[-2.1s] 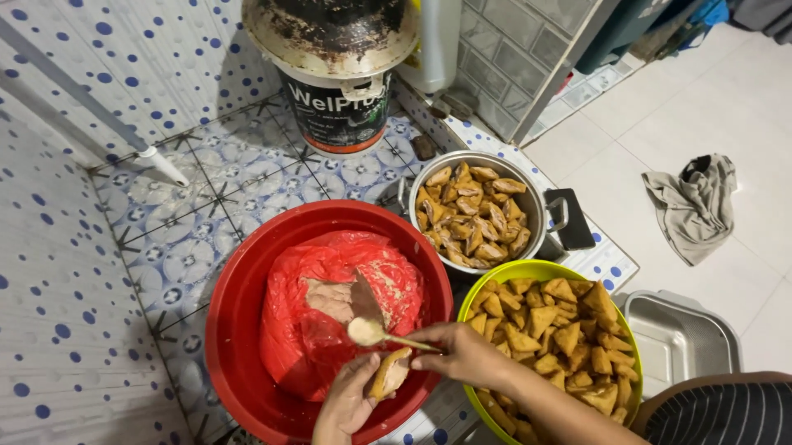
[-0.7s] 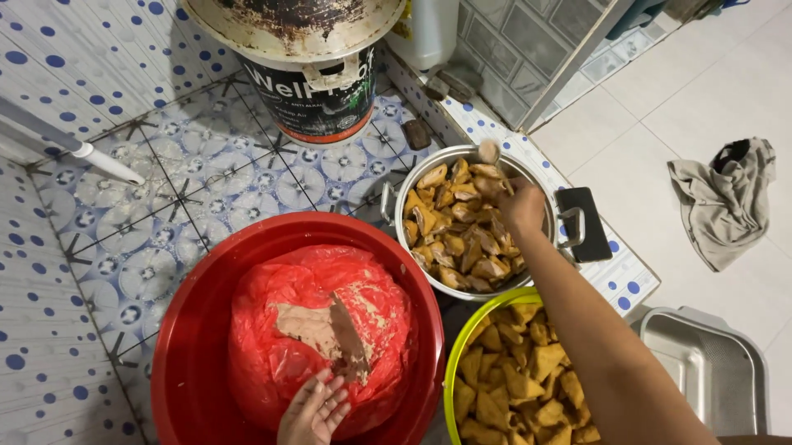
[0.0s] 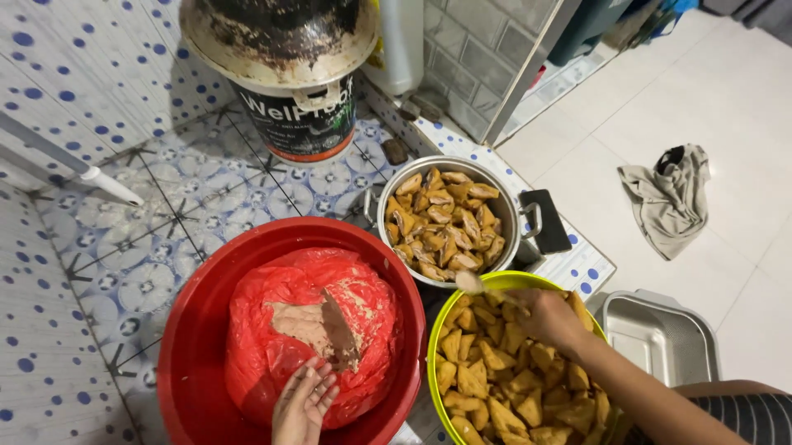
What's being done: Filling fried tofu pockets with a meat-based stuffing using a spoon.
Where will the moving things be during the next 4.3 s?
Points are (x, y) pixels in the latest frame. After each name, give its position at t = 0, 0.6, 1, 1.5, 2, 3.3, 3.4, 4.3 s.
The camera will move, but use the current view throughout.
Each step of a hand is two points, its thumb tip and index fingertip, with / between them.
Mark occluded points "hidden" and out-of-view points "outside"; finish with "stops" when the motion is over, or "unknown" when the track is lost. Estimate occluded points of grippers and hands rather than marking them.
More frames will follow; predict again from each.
metal spoon: (483, 289) (489, 302) (392, 339) (349, 349) (344, 353) (346, 349) (343, 351) (357, 348)
fried tofu pocket: hidden hidden (389, 396) (350, 382) (357, 385) (344, 384) (332, 380) (299, 373)
left hand: (310, 372)/(315, 359) (317, 377)/(318, 363) (384, 413)/(380, 374) (365, 396)/(356, 360) (356, 399)/(360, 372) (343, 386)/(346, 378) (329, 383)/(330, 373) (295, 377)/(293, 368)
right hand: (522, 317)/(503, 293) (517, 332)/(511, 316) (399, 390)/(401, 379) (358, 401)/(357, 384) (368, 389)/(361, 378) (361, 370)/(362, 355) (373, 359)/(361, 352) (381, 348)/(381, 348)

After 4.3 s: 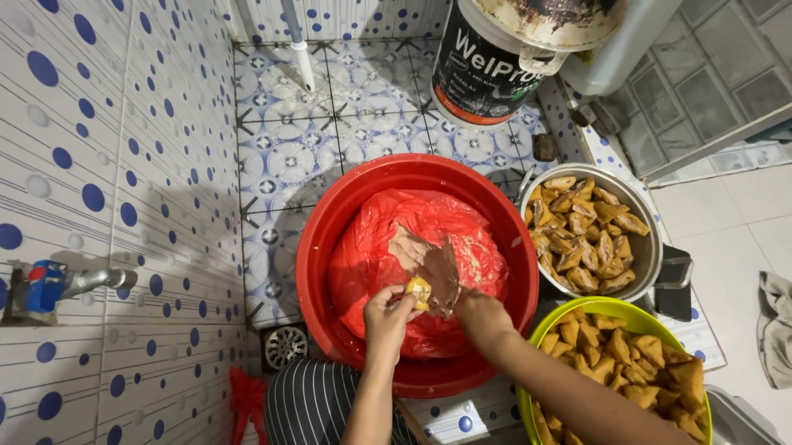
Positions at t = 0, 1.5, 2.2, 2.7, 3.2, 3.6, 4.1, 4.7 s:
metal spoon: (453, 300) hidden (469, 296) (456, 295) (454, 309) (458, 311) (478, 310) (477, 326)
fried tofu pocket: (418, 292) (420, 292) (422, 293) (424, 295) (428, 297) (424, 300) (422, 288) (441, 303)
left hand: (417, 293)/(412, 286) (418, 291)/(413, 285) (416, 294)/(419, 289) (419, 298)/(424, 297) (417, 298)/(424, 297) (410, 298)/(417, 295) (413, 294)/(412, 283) (432, 303)/(432, 293)
right hand: (476, 311)/(474, 312) (476, 324)/(469, 325) (509, 321)/(490, 313) (483, 326)/(472, 311) (501, 353)/(473, 316) (497, 354)/(482, 320) (515, 337)/(514, 360) (514, 346)/(496, 339)

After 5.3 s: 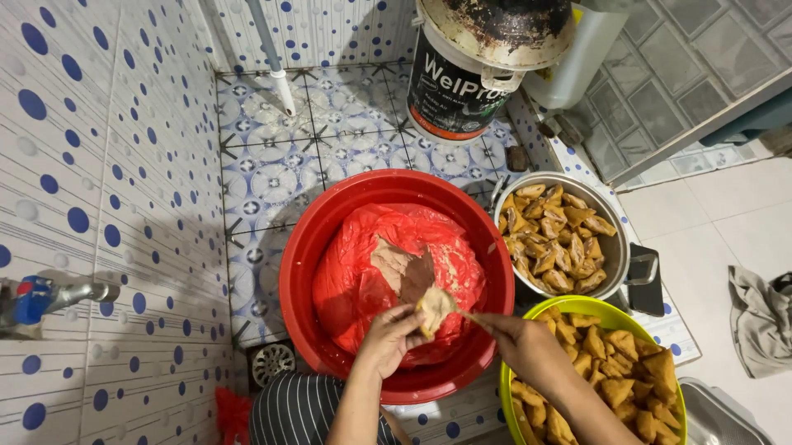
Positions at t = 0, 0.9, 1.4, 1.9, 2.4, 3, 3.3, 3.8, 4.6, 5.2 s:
metal spoon: (458, 310) (435, 315) (436, 320) (462, 311) (452, 319) (548, 287) (698, 315) (744, 338) (743, 349) (752, 350)
fried tofu pocket: (432, 311) (417, 308) (411, 305) (401, 295) (421, 310) (408, 307) (402, 312) (449, 294) (539, 199) hidden
left hand: (423, 319)/(426, 309) (408, 305)/(414, 304) (403, 303)/(406, 299) (389, 298)/(396, 292) (410, 308)/(414, 301) (400, 304)/(408, 298) (390, 306)/(402, 307) (459, 297)/(435, 277) (548, 201)/(551, 189) (545, 375)/(561, 374)
right hand: (488, 333)/(470, 314) (467, 357)/(452, 330) (477, 368)/(456, 334) (506, 359)/(482, 322) (490, 344)/(469, 324) (585, 333)/(570, 304) (734, 370)/(726, 340) (777, 385)/(763, 366) (777, 397)/(760, 376) (769, 399)/(746, 383)

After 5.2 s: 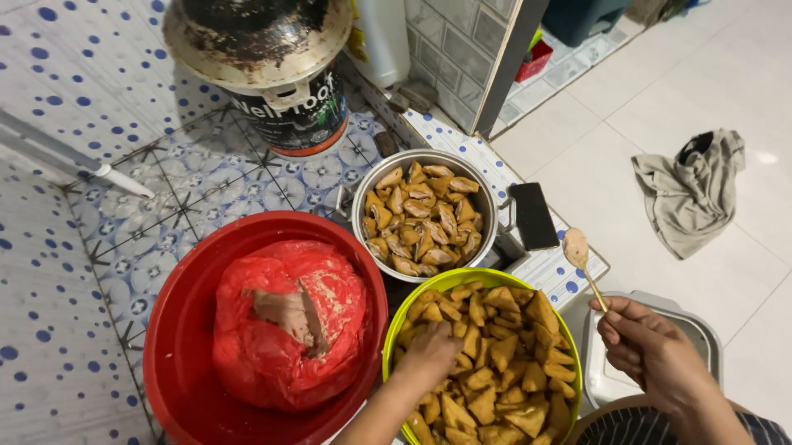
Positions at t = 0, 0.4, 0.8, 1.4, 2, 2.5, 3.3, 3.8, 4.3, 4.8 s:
metal spoon: (587, 272) (507, 328) (373, 364) (337, 355) (339, 348) (313, 337) hidden hidden (307, 322) (277, 316)
fried tofu pocket: hidden (432, 377) (374, 407) (340, 397) (335, 389) (292, 361) (268, 342) (263, 342) (260, 344) (282, 353)
left hand: (438, 361)/(457, 351) (432, 386)/(426, 363) (366, 408)/(375, 379) (341, 414)/(348, 385) (327, 387)/(336, 373) (280, 365)/(282, 347) (265, 348)/(264, 338) (261, 345)/(261, 336) (258, 347)/(255, 337) (294, 353)/(284, 339)
right hand: (610, 317)/(589, 307) (505, 377)/(508, 370) (371, 416)/(366, 401) (342, 396)/(339, 390) (343, 385)/(342, 382) (335, 355)/(330, 342) (333, 332)/(339, 338) (334, 337)/(339, 338) (332, 327)/(327, 319) (272, 357)/(285, 334)

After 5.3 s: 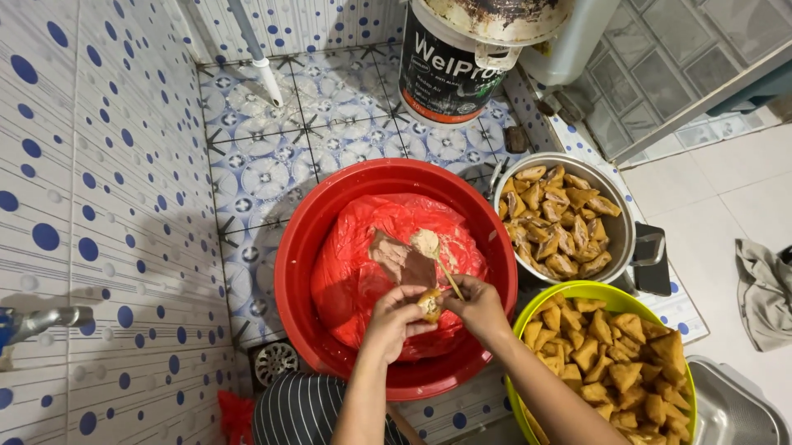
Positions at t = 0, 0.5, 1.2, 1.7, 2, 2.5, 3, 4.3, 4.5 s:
metal spoon: (439, 262) (454, 293) (448, 308) (449, 312) (458, 313) (478, 304) (462, 313) (480, 320) (495, 305)
fried tofu pocket: (429, 305) (424, 299) (425, 296) (426, 301) (428, 301) (422, 291) (434, 299) (446, 321) (445, 321)
left hand: (425, 311)/(424, 289) (421, 308)/(416, 287) (422, 306)/(419, 294) (423, 316)/(422, 289) (420, 312)/(421, 291) (424, 307)/(411, 278) (433, 316)/(426, 283) (440, 332)/(444, 311) (441, 332)/(444, 312)
right hand: (438, 304)/(439, 282) (471, 324)/(461, 309) (478, 341)/(466, 315) (493, 351)/(467, 323) (505, 354)/(476, 323) (505, 331)/(490, 315) (489, 334)/(474, 318) (523, 331)/(494, 321) (545, 316)/(508, 305)

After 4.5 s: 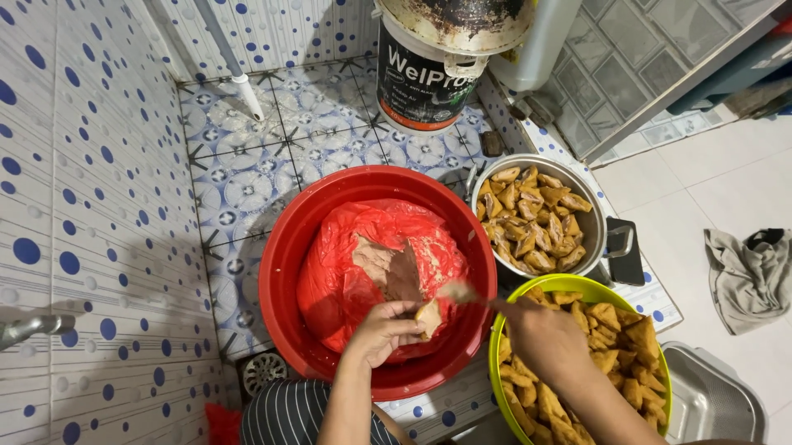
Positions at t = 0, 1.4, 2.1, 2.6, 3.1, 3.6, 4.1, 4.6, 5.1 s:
metal spoon: (474, 298) (436, 312) (451, 308) (454, 306) (542, 278) (670, 301) (673, 305) (670, 320) (677, 314)
fried tofu pocket: (428, 318) (404, 295) (415, 296) (428, 311) (402, 290) (394, 308) (479, 257) hidden hidden
left hand: (424, 328)/(427, 309) (391, 300)/(393, 290) (408, 305)/(407, 278) (424, 320)/(426, 307) (395, 293)/(394, 280) (382, 299)/(388, 294) (481, 254)/(476, 248) (503, 209)/(503, 191) (489, 226)/(486, 217)
right hand: (521, 305)/(486, 297) (478, 350)/(455, 321) (491, 332)/(471, 314) (491, 327)/(471, 309) (582, 313)/(565, 292) (712, 346)/(697, 320) (722, 349)/(700, 321) (712, 366)/(700, 340) (718, 360)/(705, 335)

